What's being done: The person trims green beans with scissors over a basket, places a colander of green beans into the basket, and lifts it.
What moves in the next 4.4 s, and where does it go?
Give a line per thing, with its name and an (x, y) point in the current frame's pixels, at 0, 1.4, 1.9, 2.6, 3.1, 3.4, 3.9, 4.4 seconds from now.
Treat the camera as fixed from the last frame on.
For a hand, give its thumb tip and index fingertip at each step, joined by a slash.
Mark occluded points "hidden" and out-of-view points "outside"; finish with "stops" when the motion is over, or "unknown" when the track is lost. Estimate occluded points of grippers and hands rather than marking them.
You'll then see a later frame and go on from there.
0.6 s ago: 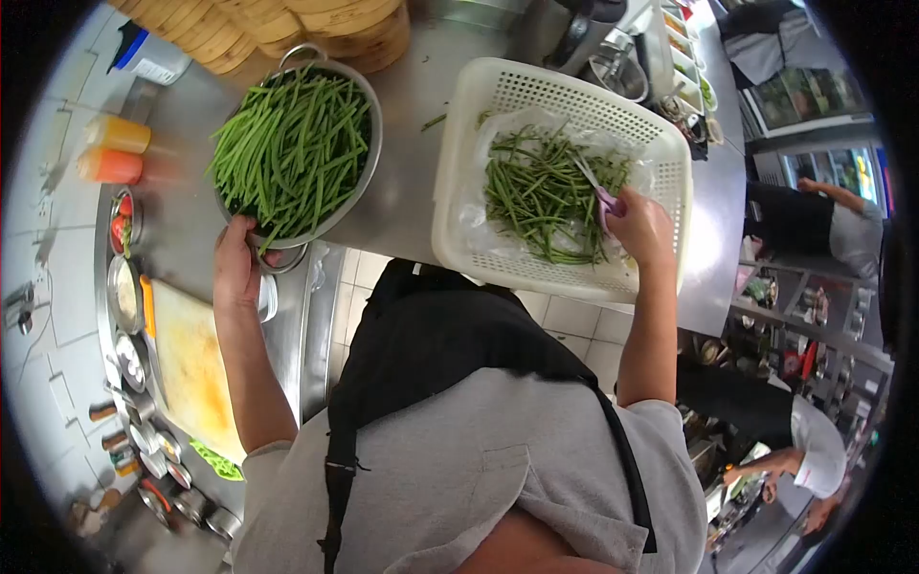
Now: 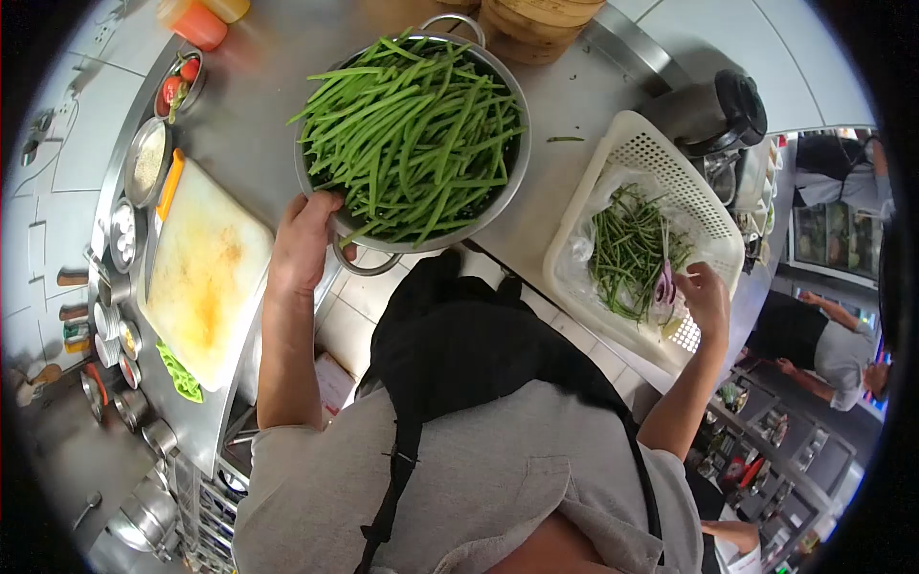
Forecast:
metal colander of green beans: (412, 141) (656, 247) (653, 245) (653, 245) (653, 245) (646, 240) (654, 262) (635, 258)
white plastic basket: (646, 244) (646, 244) (633, 253) (640, 253) (637, 255) (627, 250) (629, 253) (603, 249)
pink-handled scissors: (665, 276) (665, 276) (665, 276) (665, 276) (665, 276) (661, 294) hidden hidden
left hand: (331, 191)/(344, 197) (607, 239)/(606, 250) (605, 227)/(579, 192) (654, 217)/(660, 210) (592, 189)/(572, 159) (561, 223)/(551, 211) (584, 267)/(567, 247) (573, 302)/(553, 288)
right hand: (677, 273)/(689, 270) (726, 313)/(723, 309) (716, 289)/(709, 280) (722, 290)/(707, 287) (714, 293)/(701, 289) (703, 303)/(692, 298) (706, 302)/(696, 291) (695, 269)/(680, 263)

